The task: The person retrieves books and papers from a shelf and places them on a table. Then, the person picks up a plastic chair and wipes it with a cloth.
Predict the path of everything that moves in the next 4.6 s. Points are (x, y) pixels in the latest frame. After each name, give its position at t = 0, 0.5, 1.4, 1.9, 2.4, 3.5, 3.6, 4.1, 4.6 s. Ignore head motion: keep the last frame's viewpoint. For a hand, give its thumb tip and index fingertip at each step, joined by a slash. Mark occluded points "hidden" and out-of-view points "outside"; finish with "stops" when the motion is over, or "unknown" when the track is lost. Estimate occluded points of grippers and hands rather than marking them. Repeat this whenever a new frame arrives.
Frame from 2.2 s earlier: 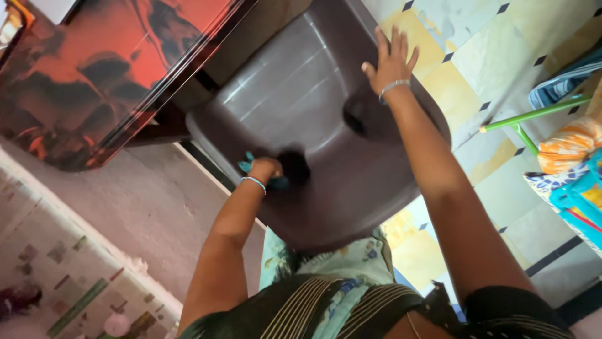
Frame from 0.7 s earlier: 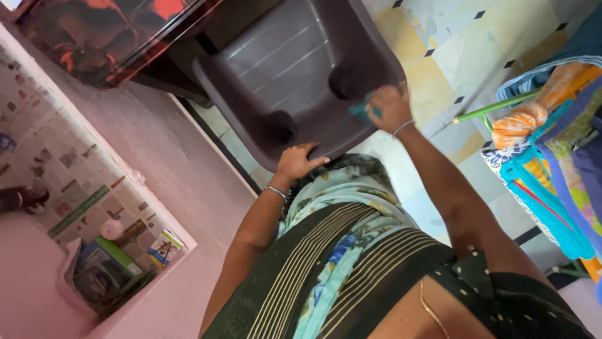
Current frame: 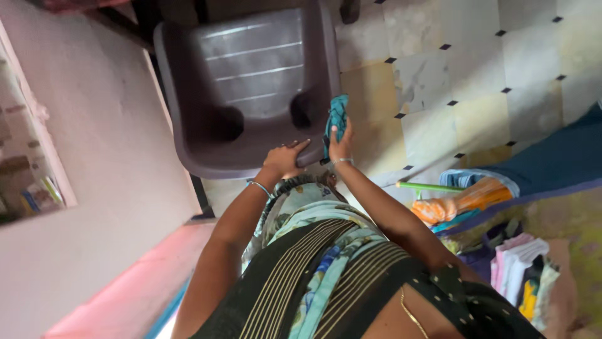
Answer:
teal cloth: (336, 118) (332, 85) (315, 6) (325, 53) (301, 93) (229, 56) (226, 57) (265, 114) (253, 132)
left hand: (305, 173)/(309, 140) (300, 170)/(309, 139) (301, 167)/(308, 141) (297, 162)/(307, 139) (301, 165)/(285, 133) (239, 151)/(202, 158) (238, 152)/(201, 158) (239, 153)/(201, 159) (236, 153)/(203, 163)
right hand: (333, 125)/(349, 115) (328, 87)/(343, 72) (312, 6)/outside (319, 64)/(313, 58) (284, 82)/(282, 79) (231, 67)/(217, 43) (229, 65)/(212, 44) (262, 116)/(253, 118) (234, 141)/(232, 138)

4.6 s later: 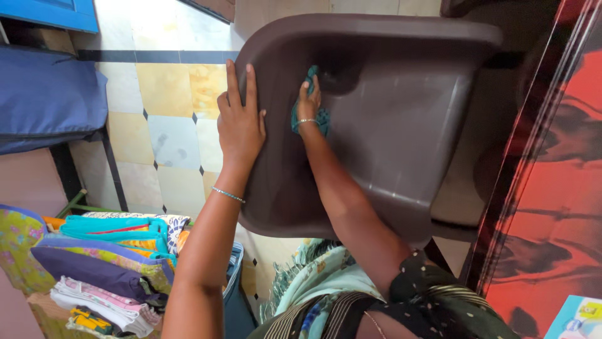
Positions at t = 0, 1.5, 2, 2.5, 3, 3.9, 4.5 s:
teal cloth: (309, 105) (289, 118) (332, 105) (274, 146) (322, 220) (394, 183) (436, 85)
left hand: (260, 112)/(246, 66) (229, 97)/(231, 70) (244, 93)/(231, 68) (244, 91)/(234, 66) (248, 77)/(235, 50) (256, 172)/(226, 151) (253, 177)/(226, 155)
right hand: (304, 78)/(313, 70) (279, 124)/(297, 102) (320, 117)/(330, 106) (268, 168)/(279, 153) (321, 236)/(321, 216) (408, 183)/(418, 172) (407, 86)/(433, 67)

